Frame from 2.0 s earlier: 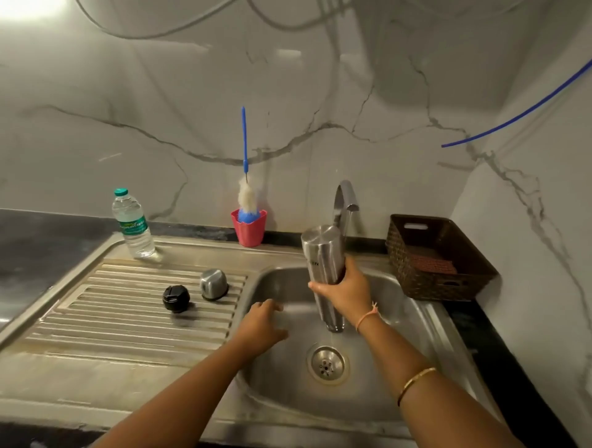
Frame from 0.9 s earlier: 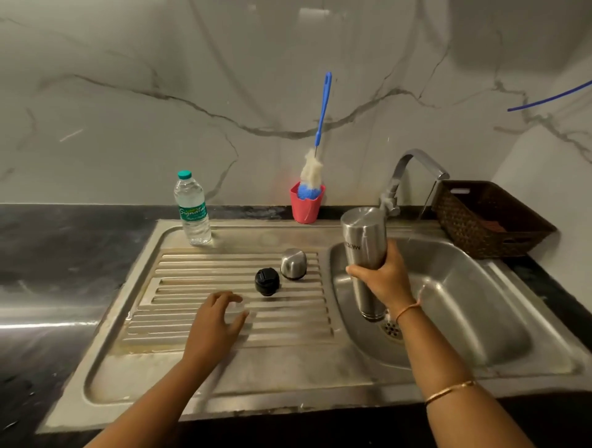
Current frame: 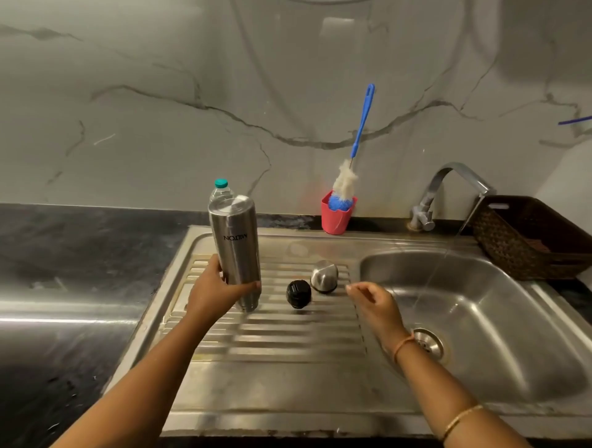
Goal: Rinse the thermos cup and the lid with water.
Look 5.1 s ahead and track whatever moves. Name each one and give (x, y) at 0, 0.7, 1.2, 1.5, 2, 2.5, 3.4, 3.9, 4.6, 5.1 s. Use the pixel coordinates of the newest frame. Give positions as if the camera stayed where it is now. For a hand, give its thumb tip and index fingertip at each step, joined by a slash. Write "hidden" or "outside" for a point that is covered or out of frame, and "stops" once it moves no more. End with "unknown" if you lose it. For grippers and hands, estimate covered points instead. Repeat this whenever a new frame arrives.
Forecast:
steel thermos flask: (238, 251) (266, 230) (265, 231) (266, 238) stops
black thermos lid: (299, 294) (299, 294) (299, 294) (299, 294) (301, 298) (409, 288) (463, 227) (442, 233) (467, 233) (456, 228)
left hand: (260, 282)/(237, 257) (281, 260)/(260, 237) (283, 271)/(249, 246) (270, 298)/(256, 278) (316, 306)/(302, 286) (417, 281)/(404, 283) (478, 213)/(475, 218) (444, 220)/(450, 225) (485, 236)/(475, 210) (474, 237)/(470, 211)
right hand: (345, 289)/(346, 292) (402, 301)/(398, 314) (399, 307)/(406, 300) (419, 324)/(429, 310) (436, 325)/(440, 311) (456, 293)/(458, 271) (463, 216)/(454, 219) (452, 219)/(440, 226) (479, 220)/(453, 224) (466, 217)/(451, 227)

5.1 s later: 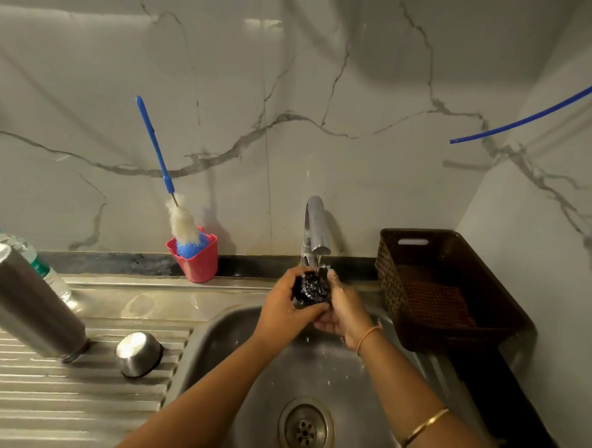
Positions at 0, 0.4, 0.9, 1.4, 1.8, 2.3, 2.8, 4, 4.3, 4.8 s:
black thermos lid: (312, 288) (308, 284) (312, 295) (312, 289) (322, 287) (309, 295) (309, 305) (310, 302) (322, 308) (283, 338)
left hand: (326, 305)/(316, 269) (316, 300)/(303, 269) (332, 307)/(318, 280) (310, 276)/(316, 269) (306, 272)/(323, 274) (296, 278)/(322, 279) (295, 291)/(324, 297) (326, 317)/(312, 287) (304, 352)/(299, 327) (253, 414)/(257, 390)
right hand: (328, 271)/(312, 284) (292, 292)/(310, 263) (319, 270)/(322, 283) (315, 271)/(307, 272) (309, 277)/(313, 272) (295, 279)/(297, 282) (289, 306)/(297, 300) (294, 289)/(305, 293) (315, 292)/(312, 287) (260, 346)/(264, 319)

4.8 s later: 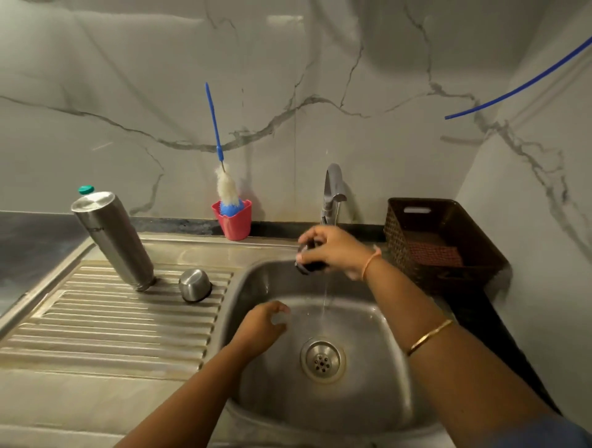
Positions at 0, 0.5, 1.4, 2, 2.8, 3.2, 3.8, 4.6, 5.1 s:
black thermos lid: (311, 258) (314, 356) (137, 299) (139, 304) stops
small steel thermos cup: (194, 285) (194, 285) (194, 285) (194, 285) (194, 285) (247, 275) (329, 246) (324, 254) (323, 262)
left hand: (285, 324)/(287, 310) (207, 333)/(213, 325) (123, 343)/(115, 311) (124, 343)/(116, 310) (198, 295)/(201, 265) (253, 266)/(244, 264) (328, 231)/(341, 238) (319, 232)/(329, 242) (323, 243)/(338, 250)
right hand: (295, 259)/(297, 244) (300, 363)/(316, 345) (117, 311)/(141, 282) (122, 311)/(150, 285) (286, 317)/(286, 319) (328, 295)/(322, 290) (325, 244)/(322, 255) (324, 235)/(320, 247) (320, 234)/(323, 242)

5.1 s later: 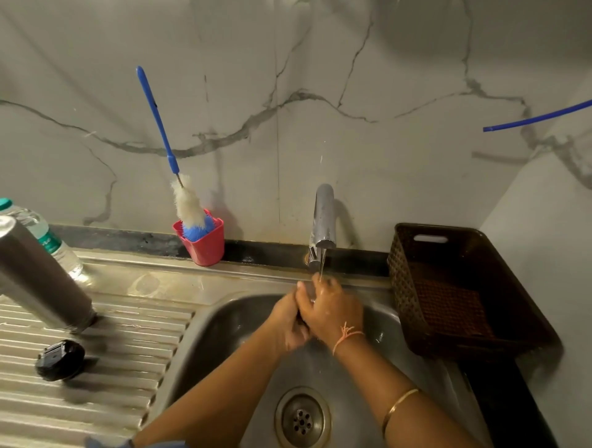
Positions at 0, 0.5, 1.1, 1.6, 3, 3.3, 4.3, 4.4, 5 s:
small steel thermos cup: (306, 309) (319, 299) (319, 306) (306, 300) (312, 326) (314, 382) (327, 283) (318, 282) (327, 281)
left hand: (307, 285)/(326, 297) (342, 303)/(315, 273) (332, 329)/(322, 289) (322, 301)/(308, 285) (280, 328)/(285, 331) (265, 393)/(266, 361) (272, 299)/(271, 283) (275, 288)/(278, 279) (322, 251)/(330, 258)
right hand: (302, 278)/(308, 281) (329, 285)/(308, 303) (311, 311)/(308, 302) (316, 280)/(319, 295) (294, 317)/(303, 307) (290, 383)/(301, 370) (335, 270)/(313, 279) (329, 266)/(309, 280) (343, 269)/(319, 281)

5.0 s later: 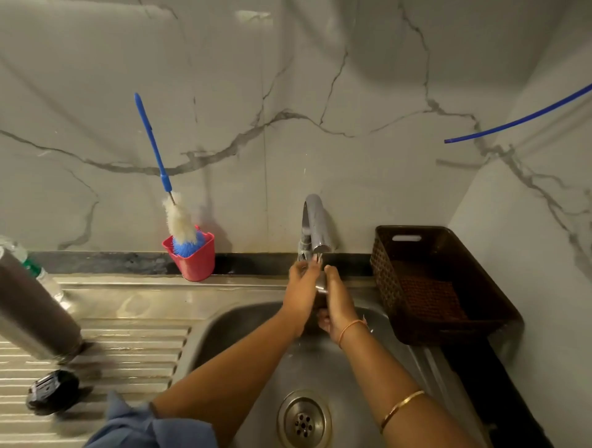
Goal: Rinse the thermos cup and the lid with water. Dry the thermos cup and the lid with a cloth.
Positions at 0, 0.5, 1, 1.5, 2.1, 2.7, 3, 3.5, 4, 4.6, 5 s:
small steel thermos cup: (320, 285) (331, 289) (304, 323) (300, 379) (146, 353) (125, 346) (130, 348) stops
left hand: (316, 256)/(323, 262) (316, 254)/(319, 253) (304, 337)/(318, 351) (229, 427)/(241, 400) outside/(114, 389) outside/(104, 397) outside/(103, 397) (173, 431)/(185, 389) (239, 382)/(246, 360) (316, 358)/(325, 331) (403, 288)/(387, 283)
right hand: (334, 271)/(313, 285) (342, 280)/(311, 290) (285, 310)/(308, 299) (284, 390)/(296, 391) (122, 373)/(143, 334) (96, 369)/(128, 318) (143, 360)/(160, 335) (222, 392)/(217, 391) (273, 348)/(263, 335) (402, 313)/(390, 309) (426, 283)/(425, 290)

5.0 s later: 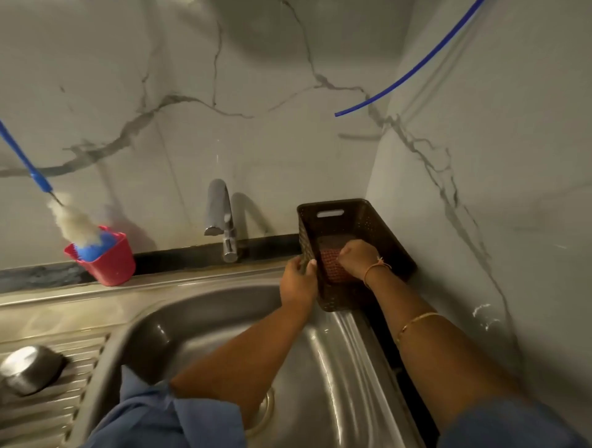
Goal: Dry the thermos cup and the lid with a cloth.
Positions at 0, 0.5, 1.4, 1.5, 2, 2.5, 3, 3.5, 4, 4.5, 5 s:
steel thermos flask: outside outside outside outside outside outside outside outside (75, 353) (152, 317) (149, 329)
red checked cloth: (337, 265) (346, 261) (244, 311) (206, 358) (22, 443) outside outside (41, 447) (161, 394) (229, 372) (175, 334)
left hand: (315, 260)/(305, 257) (320, 260)/(318, 258) (223, 338)/(222, 318) (186, 363)/(186, 343) outside outside outside outside (68, 346)/(49, 341) (140, 309)/(144, 316) (139, 310)/(155, 325)
right hand: (340, 252)/(341, 259) (330, 262)/(335, 259) (258, 273)/(252, 280) (221, 311)/(212, 320) (47, 393)/(38, 397) (69, 408)/(55, 410) (60, 400)/(43, 406) (73, 400)/(55, 411) (152, 418)/(154, 419) (221, 306)/(219, 312) (155, 364)/(171, 324)

